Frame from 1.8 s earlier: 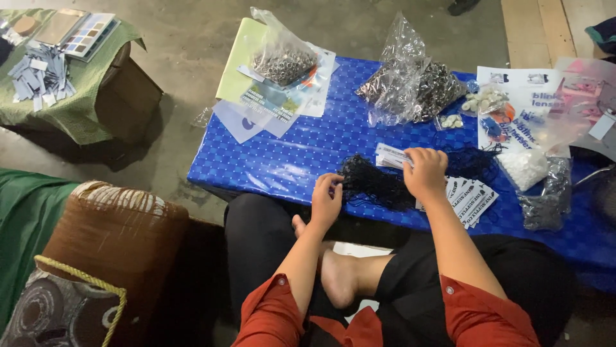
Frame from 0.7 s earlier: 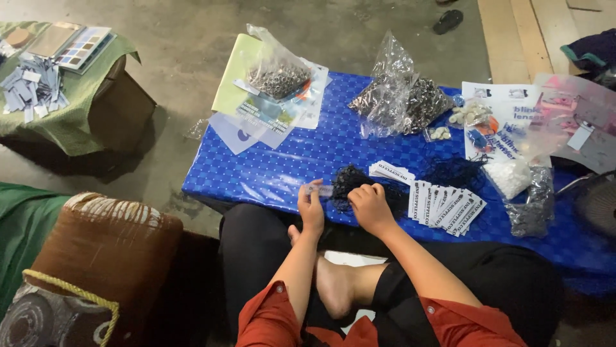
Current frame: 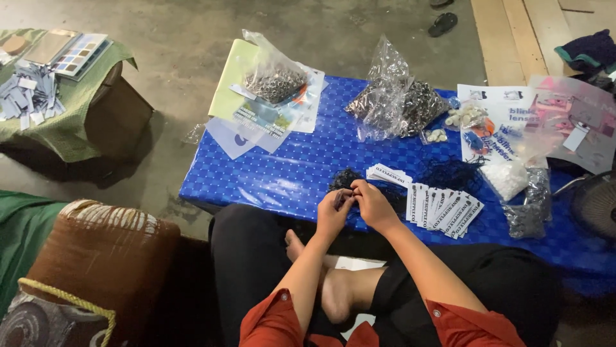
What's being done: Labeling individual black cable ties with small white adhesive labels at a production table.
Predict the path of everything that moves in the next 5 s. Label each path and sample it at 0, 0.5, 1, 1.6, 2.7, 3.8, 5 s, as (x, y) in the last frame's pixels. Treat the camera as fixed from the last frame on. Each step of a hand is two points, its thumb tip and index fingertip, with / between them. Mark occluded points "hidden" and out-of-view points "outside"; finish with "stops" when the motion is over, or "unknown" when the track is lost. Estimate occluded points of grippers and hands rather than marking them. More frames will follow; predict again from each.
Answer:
white printed tag: (339, 200) (326, 187) (322, 184) (343, 182) (354, 191) (360, 196) (408, 202)
thin black string: (350, 196) (355, 181) (371, 174) (368, 178) (364, 185) (384, 181) (436, 172)
left hand: (354, 200)/(353, 193) (338, 180)/(338, 180) (334, 174)/(336, 176) (343, 186)/(344, 179) (357, 195)/(360, 187) (366, 198)/(364, 198) (405, 207)/(410, 198)
right hand: (356, 194)/(352, 189) (376, 180)/(372, 179) (408, 165)/(404, 167) (376, 173)/(372, 173) (364, 186)/(363, 183) (403, 163)/(409, 161) (454, 153)/(459, 152)

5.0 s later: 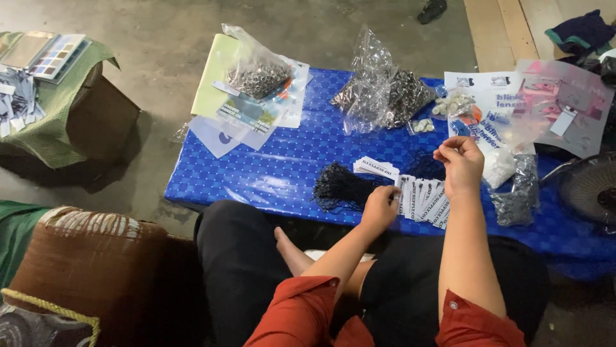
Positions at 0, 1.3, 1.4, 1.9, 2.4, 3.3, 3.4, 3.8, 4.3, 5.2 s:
white printed tag: (377, 168) (377, 168) (377, 168) (363, 171) (309, 174) (306, 192) (306, 192) (328, 194) (323, 190) (323, 190)
thin black string: hidden hidden hidden hidden hidden hidden hidden (343, 191) (354, 182) (358, 173)
left hand: (394, 202)/(399, 192) (324, 194)/(327, 185) (328, 197)/(330, 187) (329, 194)/(329, 185) (309, 183)/(308, 176) (311, 190)/(316, 193) (313, 190)/(317, 193) (345, 198)/(346, 187) (340, 194)/(342, 188) (327, 191)/(333, 187)
right hand: (441, 145)/(446, 145) (385, 176)/(385, 165) (387, 178)/(384, 165) (377, 172)/(370, 163) (360, 180)/(353, 168) (366, 188)/(366, 187) (366, 186)/(365, 185) (350, 193)/(343, 185) (371, 178)/(367, 179) (384, 162)/(382, 162)

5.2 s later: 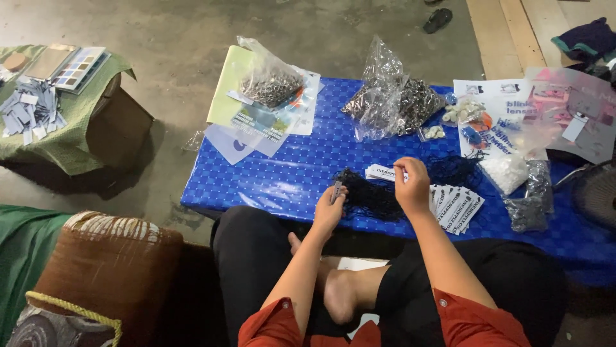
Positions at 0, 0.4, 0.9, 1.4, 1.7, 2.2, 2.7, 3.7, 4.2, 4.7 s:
white printed tag: (336, 193) (338, 189) (345, 192) (347, 193) (348, 195) (353, 193) (356, 193) (358, 199) (345, 189) (382, 203)
thin black string: (371, 176) (364, 180) (354, 188) (355, 187) (356, 189) (361, 187) (363, 187) (368, 190) (381, 177) (419, 168)
left hand: (341, 194)/(346, 190) (339, 191)/(342, 189) (352, 194)/(352, 187) (356, 195)/(356, 185) (354, 194)/(356, 186) (360, 196)/(359, 184) (359, 199)/(360, 190) (363, 203)/(365, 194) (346, 195)/(345, 189) (375, 211)/(384, 202)
right hand: (396, 165)/(394, 165) (372, 173)/(370, 175) (356, 186)/(353, 189) (355, 186)/(353, 189) (358, 185)/(355, 187) (362, 187)/(361, 184) (363, 190)/(361, 184) (366, 199)/(365, 169) (409, 170)/(410, 145) (444, 154)/(451, 137)

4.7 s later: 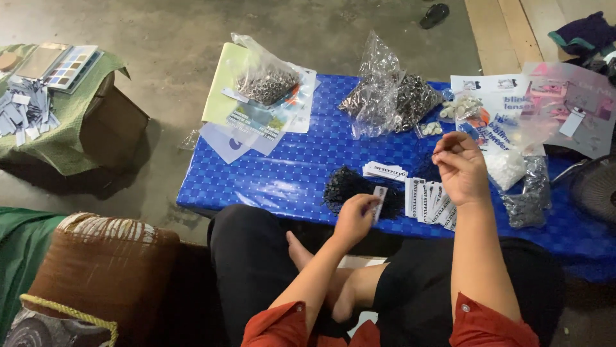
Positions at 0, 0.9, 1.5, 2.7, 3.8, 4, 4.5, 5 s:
white printed tag: (377, 203) (411, 199) stops
white printed tag: (386, 171) (386, 171) (386, 171) (323, 184) (332, 189) (323, 183) (281, 172) (329, 192)
thin black string: (414, 168) (439, 166) (433, 169) hidden hidden hidden hidden hidden
thin black string: hidden hidden hidden hidden hidden (338, 187) (307, 184) (341, 197)
left hand: (370, 211)/(379, 201) (408, 205)/(414, 195) (381, 206)/(385, 200) (317, 178)/(314, 172) (345, 195)/(341, 186) (335, 187)/(332, 178) (294, 168)/(290, 163) (339, 195)/(335, 193)
right hand: (439, 154)/(445, 137) (455, 149)/(462, 139) (441, 166)/(446, 155) (344, 201)/(343, 190) (352, 192)/(350, 192) (356, 193)/(357, 193) (364, 193)/(362, 188) (343, 198)/(339, 194)

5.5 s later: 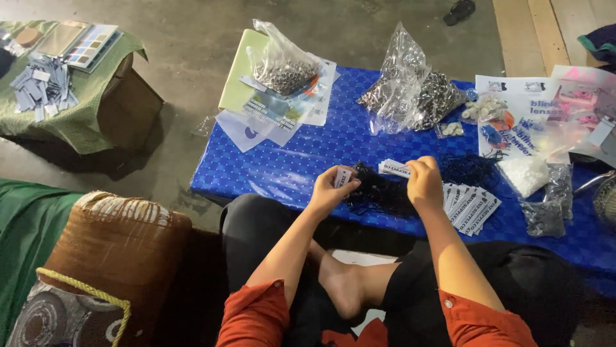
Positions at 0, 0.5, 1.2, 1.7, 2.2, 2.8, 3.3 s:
white printed tag: (342, 177) (350, 181) (362, 187) (365, 188) stops
thin black string: (382, 175) (376, 175) (369, 183) (374, 181) stops
left hand: (358, 184)/(354, 172) (350, 186)/(356, 176) (372, 196)/(371, 182) (369, 191)/(373, 172) (372, 193)/(373, 177) (372, 195)/(372, 185) (373, 195)/(374, 185)
right hand: (410, 166)/(408, 166) (393, 165)/(386, 161) (373, 181)/(370, 182) (378, 180)/(376, 180) (373, 184)/(380, 175) (378, 180)/(381, 173) (377, 180)/(378, 179)

